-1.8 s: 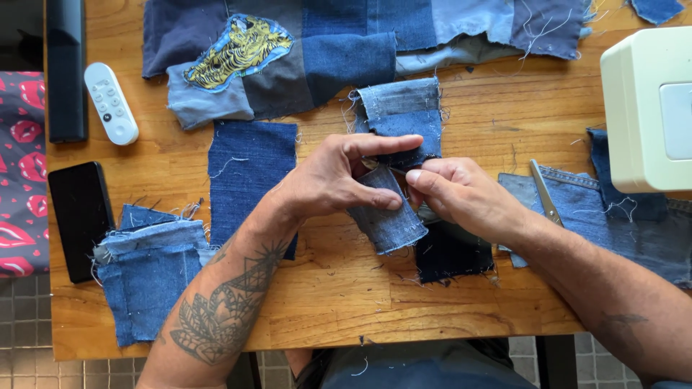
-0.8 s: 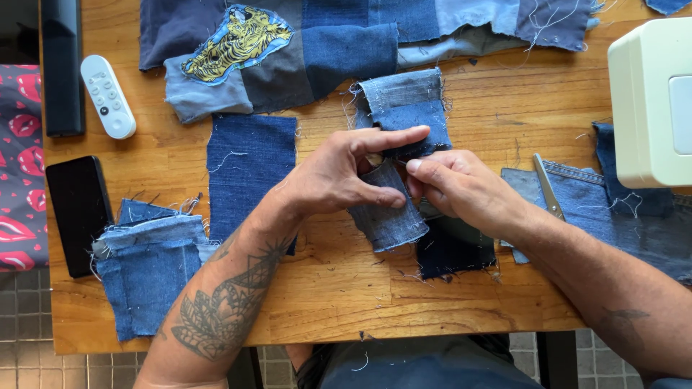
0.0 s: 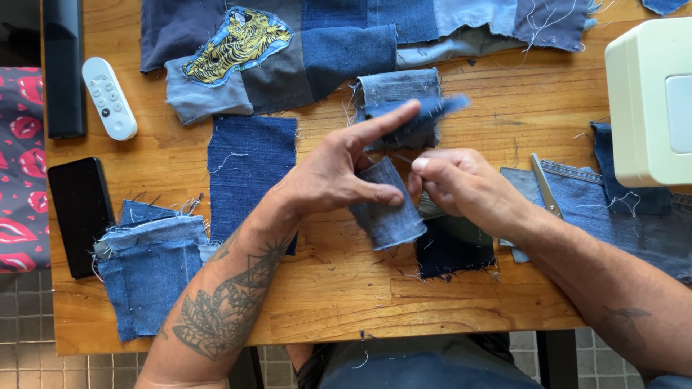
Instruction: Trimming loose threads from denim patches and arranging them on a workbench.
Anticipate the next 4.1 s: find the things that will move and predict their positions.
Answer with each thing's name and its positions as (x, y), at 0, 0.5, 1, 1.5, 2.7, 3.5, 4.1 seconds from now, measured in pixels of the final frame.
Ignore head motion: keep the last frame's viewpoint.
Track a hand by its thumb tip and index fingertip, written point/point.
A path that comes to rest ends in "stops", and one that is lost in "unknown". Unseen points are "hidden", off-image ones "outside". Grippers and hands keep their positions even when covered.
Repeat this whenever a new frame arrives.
small blue denim patch: (386, 207) (393, 164) (395, 177) (393, 176) (385, 160) (392, 166) (377, 154)
dark-handled thread snips: (407, 160) (455, 152) (468, 147) (490, 140) (465, 158) (481, 142) (488, 108)
left hand: (402, 200)/(411, 106) (402, 170)/(388, 126) (409, 158)/(395, 172) (408, 163)/(397, 181) (394, 130)/(393, 151) (400, 129)/(401, 147) (396, 154)/(404, 149)
right hand: (418, 163)/(413, 194) (412, 174)/(421, 163) (429, 153)/(435, 148) (442, 132)/(447, 131) (417, 156)/(424, 140) (434, 132)/(437, 135) (477, 105)/(469, 148)

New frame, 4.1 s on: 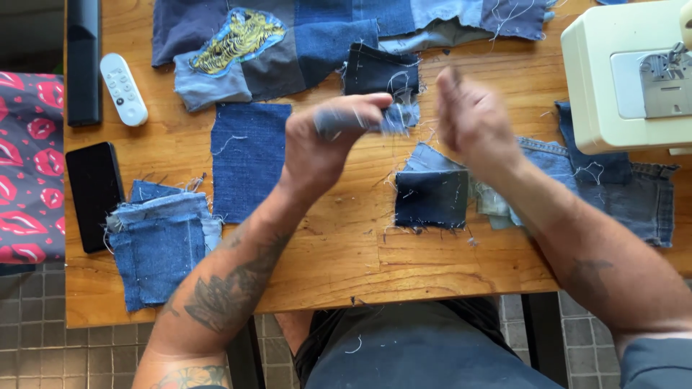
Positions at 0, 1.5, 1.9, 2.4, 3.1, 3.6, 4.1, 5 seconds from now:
dark-handled thread snips: (455, 80) (407, 118) (404, 121) (427, 95) (474, 91) (423, 129) (458, 104) (420, 127)
left hand: (376, 118)/(382, 113) (374, 119)/(361, 99) (375, 121)/(361, 99) (380, 125)/(364, 102) (370, 105)/(358, 97) (366, 107)/(359, 102) (375, 118)/(359, 105) (379, 115)/(366, 106)
right hand: (445, 77)/(442, 118) (412, 121)/(410, 111) (410, 125)/(409, 115) (438, 98)/(424, 95) (422, 86)/(427, 90) (390, 128)/(392, 121) (427, 87)/(429, 93) (395, 129)/(396, 120)

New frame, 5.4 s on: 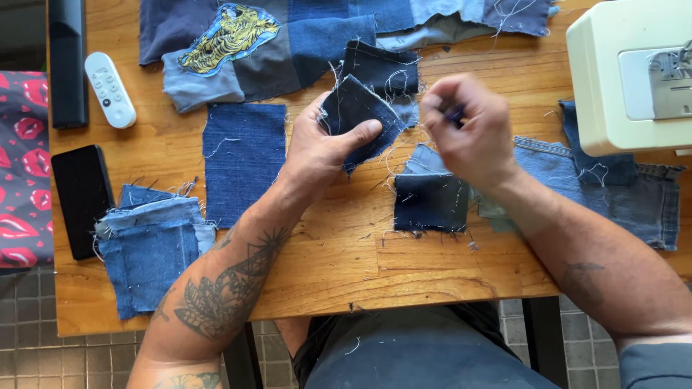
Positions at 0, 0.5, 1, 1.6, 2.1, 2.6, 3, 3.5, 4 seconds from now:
small blue denim patch: (361, 121) (362, 123) (367, 120) (355, 109) (357, 110) (356, 110) (364, 116) (366, 113) (344, 102)
dark-handled thread snips: (454, 112) (422, 133) (442, 112) (393, 131) (392, 129) (392, 129) (401, 116) (418, 138) (435, 149)
left hand: (378, 119)/(360, 111) (389, 126)/(370, 112) (376, 111)/(368, 112) (364, 109)/(347, 98) (362, 115)/(346, 101) (367, 114)/(351, 99) (381, 123)/(364, 102) (372, 111)/(369, 128) (358, 95)/(353, 105)
right hand: (425, 105)/(422, 105) (394, 130)/(395, 123) (416, 113)/(428, 113) (401, 132)/(395, 155) (401, 129)/(396, 154) (401, 131)/(395, 155) (409, 119)/(397, 142) (392, 135)/(390, 124) (393, 147)/(404, 153)

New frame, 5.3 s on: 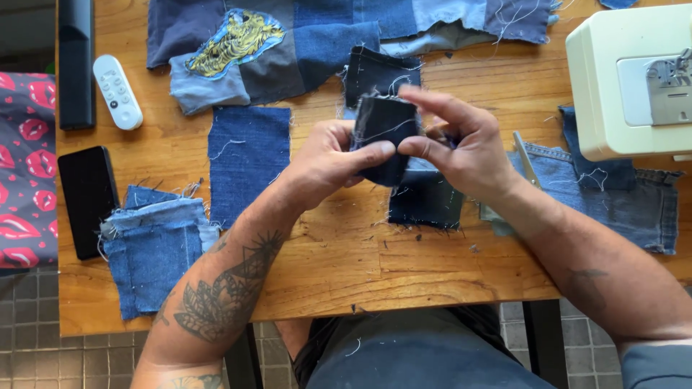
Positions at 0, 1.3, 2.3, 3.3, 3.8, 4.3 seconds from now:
small blue denim patch: (385, 138) (397, 161) (381, 155) (390, 155) (375, 138) (379, 142)
dark-handled thread snips: (449, 138) (470, 128) (469, 119) (464, 118) (438, 97) (396, 136)
left hand: (390, 149)/(367, 162) (389, 149)/(377, 163) (391, 131)/(387, 130) (376, 126)/(381, 154) (358, 105)/(365, 130) (364, 121)/(374, 140)
right hand: (402, 147)/(407, 93) (433, 105)/(440, 118) (435, 91)/(432, 101) (444, 103)/(449, 109) (456, 107)/(437, 100) (404, 138)/(395, 150)

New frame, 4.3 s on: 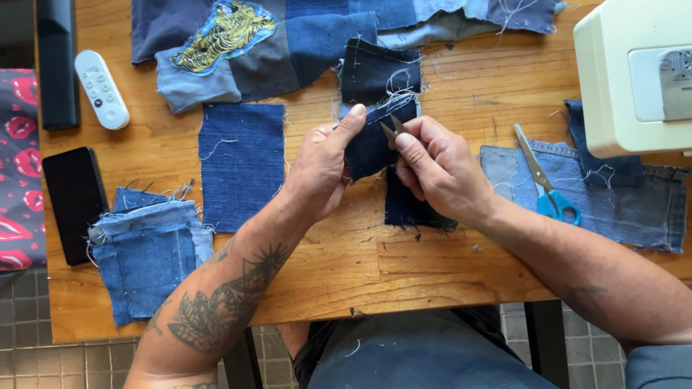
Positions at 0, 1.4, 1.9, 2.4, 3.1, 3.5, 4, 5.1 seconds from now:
small blue denim patch: (377, 138) (381, 144) (385, 145) (384, 159) (386, 159) (391, 159) (383, 150) (382, 163)
dark-handled thread snips: (395, 133) (398, 135) (444, 118) (422, 154) (418, 165) (431, 153) (460, 128) (420, 166)
left hand: (361, 117)/(372, 136) (374, 119)/(387, 134) (383, 118)/(394, 136) (378, 134)/(385, 157) (390, 136)/(382, 172) (395, 154)/(387, 171) (389, 143)/(390, 141) (377, 132)/(376, 158)
right hand: (403, 135)/(394, 148) (404, 139)/(398, 152) (425, 117)/(426, 115) (408, 152)/(404, 134) (416, 135)/(407, 144) (419, 126)/(416, 133) (421, 128)/(421, 109) (403, 138)/(401, 140)

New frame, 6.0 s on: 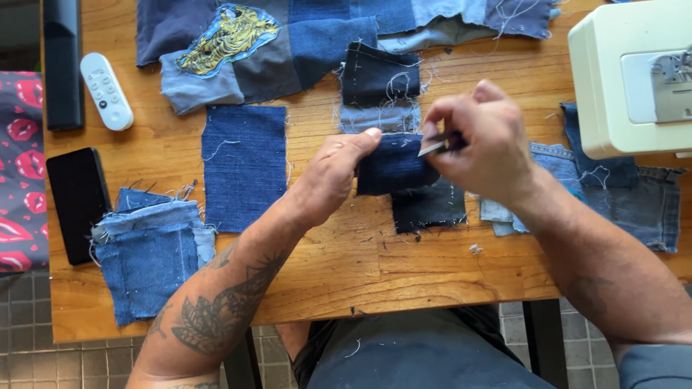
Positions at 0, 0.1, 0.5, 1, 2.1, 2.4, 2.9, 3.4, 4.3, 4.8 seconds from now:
small blue denim patch: (395, 164) (395, 163) (397, 164) (386, 173) (397, 124) (395, 135) (386, 147) (387, 167) (374, 145) (376, 147)
dark-handled thread snips: (443, 144) (450, 142) (450, 144) (422, 178) (496, 98) (496, 102) (466, 129) (462, 120) (430, 123) (424, 129)
left hand: (379, 132)/(387, 156) (377, 130)/(377, 156) (380, 132)/(376, 160) (390, 143)/(374, 178) (394, 152)/(381, 162) (381, 131)/(351, 98) (392, 135)/(387, 110) (396, 161)/(392, 139) (389, 134)/(388, 130) (396, 136)/(390, 133)
right hand: (432, 128)/(430, 124) (428, 122)/(427, 123) (434, 118)/(433, 122) (417, 143)/(416, 155) (441, 105)/(446, 98) (452, 114)/(442, 107) (402, 137)/(414, 105) (405, 125)/(410, 116) (412, 132)/(407, 112) (409, 133)/(402, 124)

